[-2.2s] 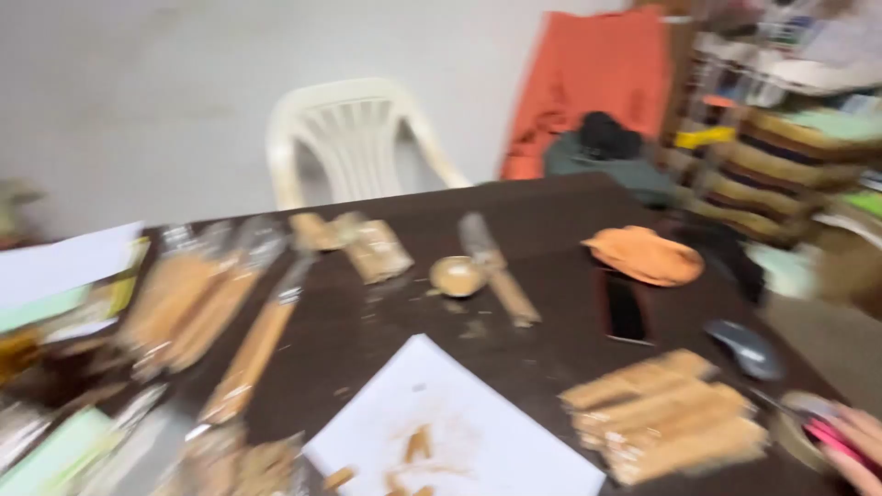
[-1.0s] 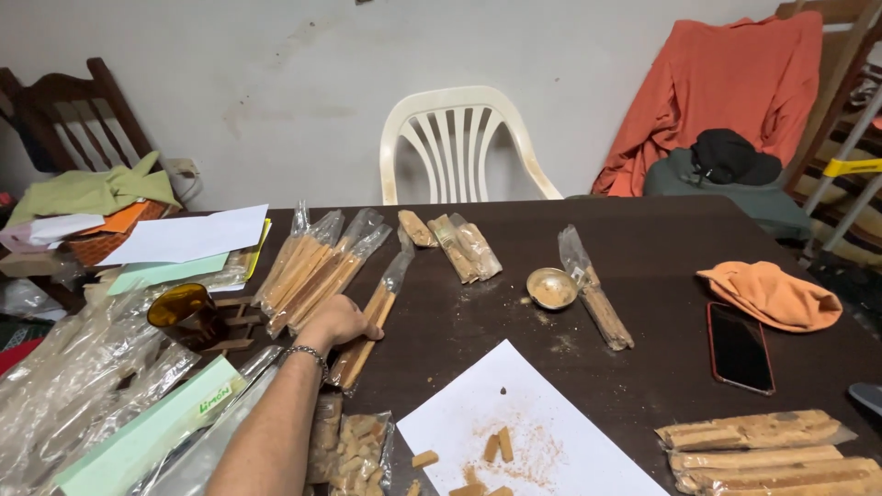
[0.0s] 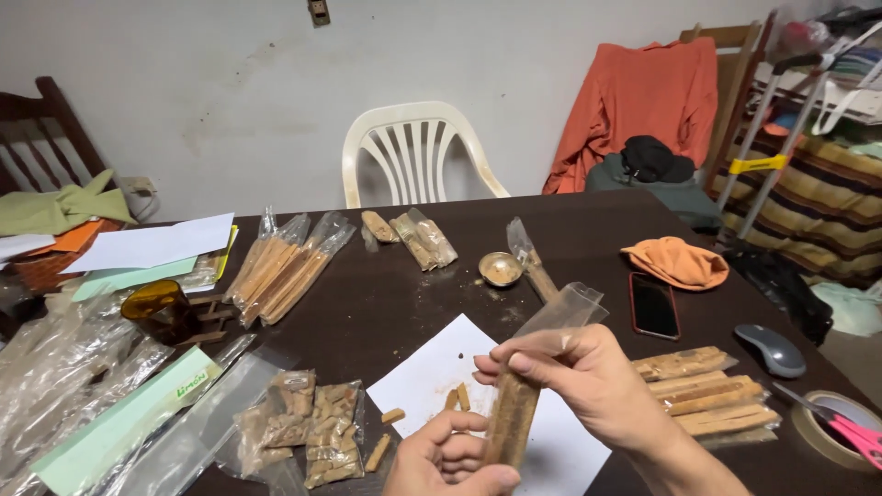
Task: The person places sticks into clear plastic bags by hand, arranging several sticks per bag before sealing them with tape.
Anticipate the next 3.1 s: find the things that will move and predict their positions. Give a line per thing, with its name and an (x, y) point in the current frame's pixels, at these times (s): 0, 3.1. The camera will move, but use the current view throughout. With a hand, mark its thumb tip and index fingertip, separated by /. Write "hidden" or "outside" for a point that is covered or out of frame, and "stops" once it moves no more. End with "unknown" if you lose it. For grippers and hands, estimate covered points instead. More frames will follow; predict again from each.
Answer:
clear plastic bag of wooden sticks: (514, 406) (526, 475)
right hand: (509, 360)/(491, 359) (539, 429)/(511, 408)

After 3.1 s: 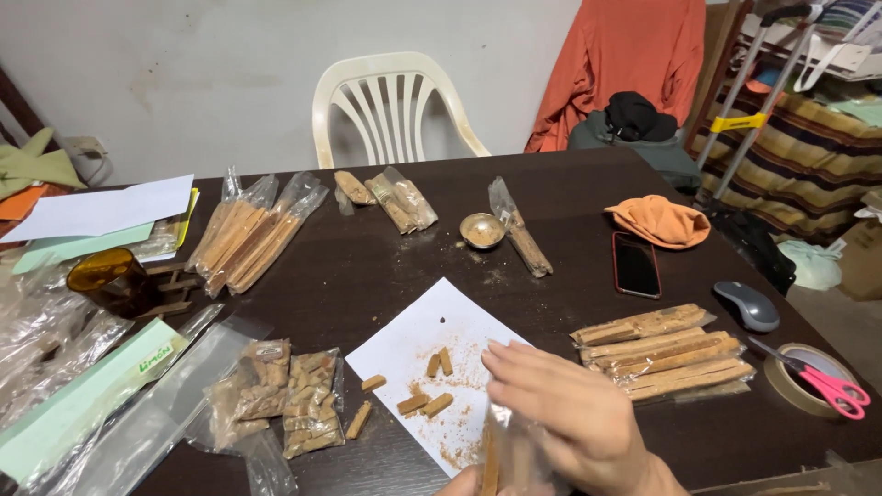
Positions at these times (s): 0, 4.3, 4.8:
clear plastic bag of wooden sticks: (507, 452) (458, 432) (463, 439)
right hand: (521, 405)/(492, 385) (451, 435)/(442, 434) (459, 436)/(453, 439)

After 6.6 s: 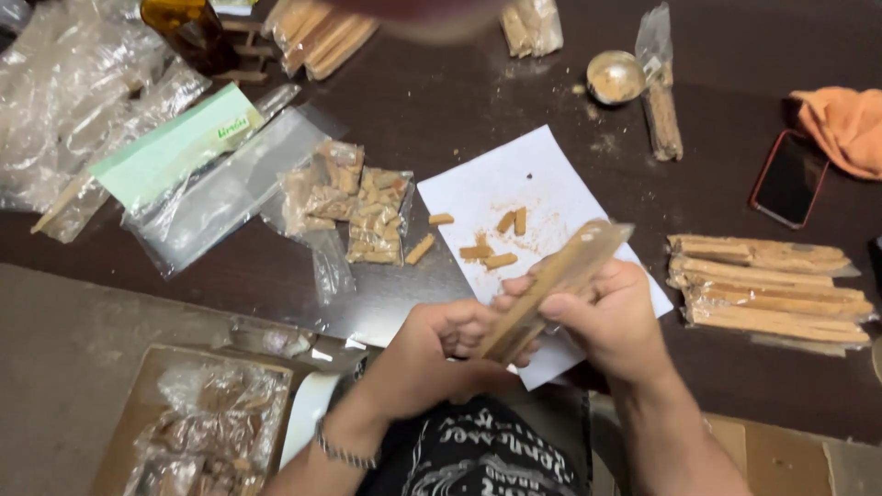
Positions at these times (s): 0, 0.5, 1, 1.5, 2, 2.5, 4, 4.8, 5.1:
clear plastic bag of wooden sticks: (551, 292) (613, 279) (849, 284) (807, 282) (788, 256) (772, 251) stops
clear plastic bag of wooden sticks: (320, 39) (320, 39) (320, 39) (320, 39) (320, 39) outside (594, 258) (566, 238) (554, 250)
left hand: (511, 369)/(521, 340) (570, 324)/(579, 293) (609, 368)/(600, 294) (689, 315)/(715, 247) (733, 261)/(753, 239) (376, 19)/outside (526, 227)/(580, 267) (581, 256)/(556, 228) (602, 177)/(608, 155)
right hand: (541, 306)/(525, 285) (661, 322)/(633, 281) (847, 290)/(852, 313) (808, 285)/(800, 276) (833, 373)/(826, 346) (698, 393)/(687, 375) (620, 179)/(587, 177) (521, 297)/(536, 224) (526, 303)/(526, 261)

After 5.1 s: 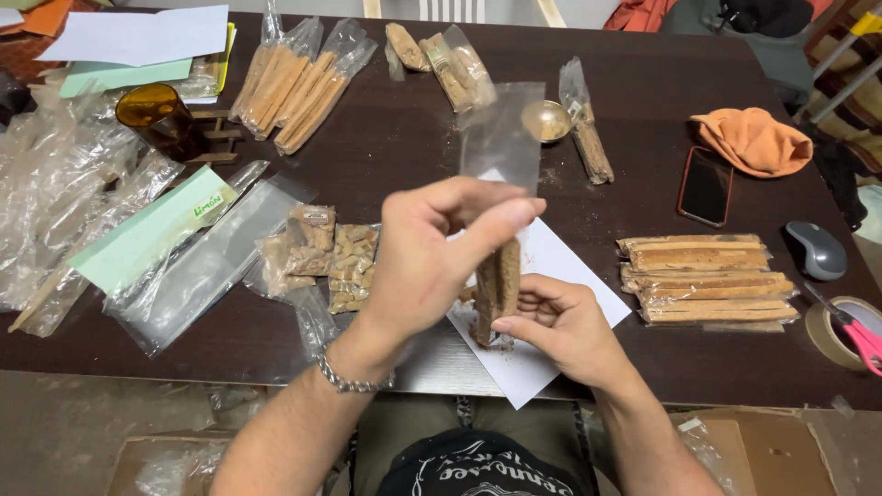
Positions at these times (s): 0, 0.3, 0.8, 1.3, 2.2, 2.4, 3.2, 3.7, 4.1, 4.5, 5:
clear plastic bag of wooden sticks: (499, 273) (509, 273) (521, 278) (532, 292) (531, 281) (525, 273) (523, 325) (510, 427) (504, 435) (509, 389) (475, 346)
left hand: (524, 211)/(528, 194) (554, 182)/(557, 189) (568, 169)/(563, 193) (549, 220)/(544, 242) (512, 261)/(511, 242) (533, 284)/(516, 255) (533, 302)/(535, 269) (534, 411)/(511, 374) (518, 444)/(475, 416) (494, 446)/(451, 372) (100, 416)/(129, 438)
right hand: (495, 328)/(490, 291) (498, 322)/(500, 279) (500, 311)/(497, 277) (509, 314)/(522, 305) (515, 309)/(516, 278) (513, 303)/(512, 276) (523, 331)/(496, 322) (513, 385)/(513, 390) (499, 423)/(513, 431) (517, 389)/(508, 374) (499, 337)/(493, 325)

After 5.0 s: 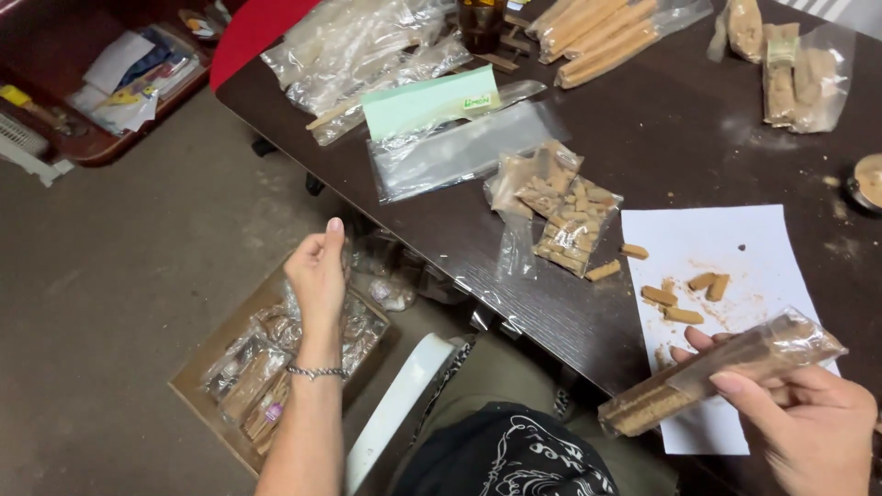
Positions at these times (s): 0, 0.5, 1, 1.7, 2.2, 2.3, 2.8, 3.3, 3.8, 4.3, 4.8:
clear plastic bag of wooden sticks: (719, 372) (710, 372) (710, 364) (715, 321) (718, 320) (719, 319) (710, 321) (726, 327) (724, 325) (716, 336) (774, 413)
left hand: (340, 222)/(347, 250) (387, 233)/(389, 248) (390, 239)/(396, 245) (682, 363)/(642, 386) (678, 336)/(643, 372) (677, 334)/(646, 372) (678, 326)/(647, 368) (655, 360)/(613, 335) (717, 375)/(696, 372) (716, 414)/(706, 384) (751, 464)/(758, 460)
right hand: (715, 376)/(711, 360) (704, 377)/(702, 362) (707, 366)/(702, 355) (709, 321)/(708, 297) (713, 325)/(713, 305) (711, 325)/(714, 303) (703, 326)/(706, 312) (724, 326)/(744, 306) (700, 356)/(737, 300) (713, 338)/(728, 306) (804, 417)/(801, 389)

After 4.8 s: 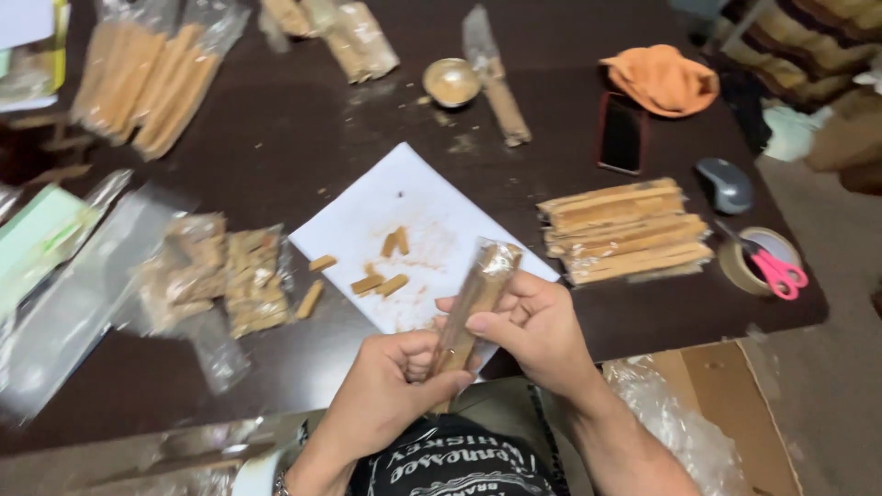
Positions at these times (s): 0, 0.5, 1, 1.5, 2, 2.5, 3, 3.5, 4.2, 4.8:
clear plastic bag of wooden sticks: (471, 317) (646, 193) (612, 189) stops
clear plastic bag of wooden sticks: (176, 105) (176, 105) (176, 105) (176, 105) (187, 80) (278, 125) (417, 223) (426, 235) (424, 261) (422, 254)
left hand: (474, 376)/(476, 368) (596, 216)/(618, 196) (633, 362)/(654, 344) (281, 136)/(275, 107) (182, 126)/(167, 101) (272, 184)/(294, 157) (421, 276)/(426, 245) (440, 300)/(432, 259) (437, 307)/(433, 276) (414, 313)/(454, 268)
right hand: (468, 319)/(461, 294) (693, 321)/(687, 291) (619, 303)/(576, 260) (653, 323)/(570, 306) (583, 328)/(539, 312) (446, 199)/(431, 140) (403, 219)/(402, 163) (417, 230)/(429, 191) (466, 192)/(421, 175) (424, 113)/(414, 140)

